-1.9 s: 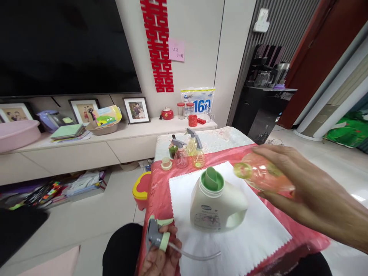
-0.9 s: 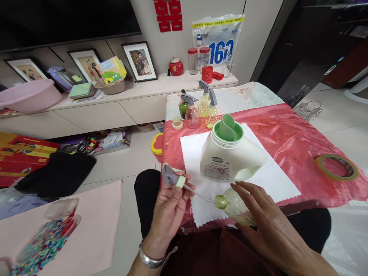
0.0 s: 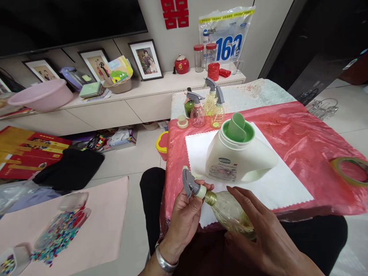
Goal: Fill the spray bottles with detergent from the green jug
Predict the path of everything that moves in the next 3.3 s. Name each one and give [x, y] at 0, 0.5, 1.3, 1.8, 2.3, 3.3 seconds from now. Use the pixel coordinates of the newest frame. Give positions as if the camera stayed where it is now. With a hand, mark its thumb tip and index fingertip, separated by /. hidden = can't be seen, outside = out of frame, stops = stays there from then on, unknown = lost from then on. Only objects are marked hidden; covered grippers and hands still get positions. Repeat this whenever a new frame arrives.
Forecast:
clear yellow spray bottle: [230, 212] [228, 210] [228, 212] [232, 216] [227, 210] [221, 210]
gray and green sprayer head with tube: [192, 186] [191, 187] [195, 187] [195, 190] [187, 182] [185, 180]
left hand: [201, 197]/[201, 183] [200, 199]/[203, 186] [203, 200]/[206, 187] [205, 207]/[208, 194] [198, 195]/[196, 186] [196, 193]/[193, 198]
right hand: [233, 225]/[229, 189] [229, 222]/[226, 187] [225, 225]/[225, 188] [240, 202]/[222, 190] [251, 230]/[240, 188] [244, 208]/[220, 198]

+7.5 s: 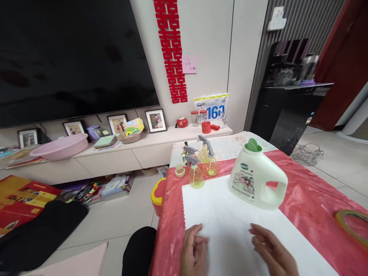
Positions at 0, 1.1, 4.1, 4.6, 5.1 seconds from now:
clear yellow spray bottle: [197, 177] [197, 177] [212, 234] [211, 237] [212, 234]
gray and green sprayer head with tube: [191, 160] [191, 160] [211, 212] [207, 219] [216, 228]
left hand: [202, 237]/[199, 227] [199, 240]/[199, 272] [225, 243]/[213, 218] [226, 241]/[218, 217] [226, 244]/[213, 216]

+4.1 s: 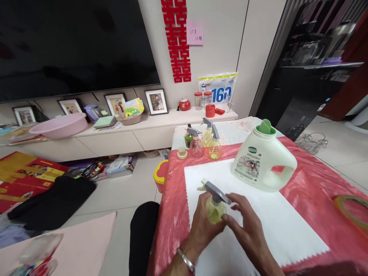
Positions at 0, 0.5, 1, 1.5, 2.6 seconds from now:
gray and green sprayer head with tube: [215, 192] [212, 199] [220, 207] [264, 168] [200, 176]
right hand: [226, 215]/[227, 199] [216, 205]/[220, 184] [217, 208]/[224, 179] [253, 174]/[253, 154] [230, 170]/[230, 166]

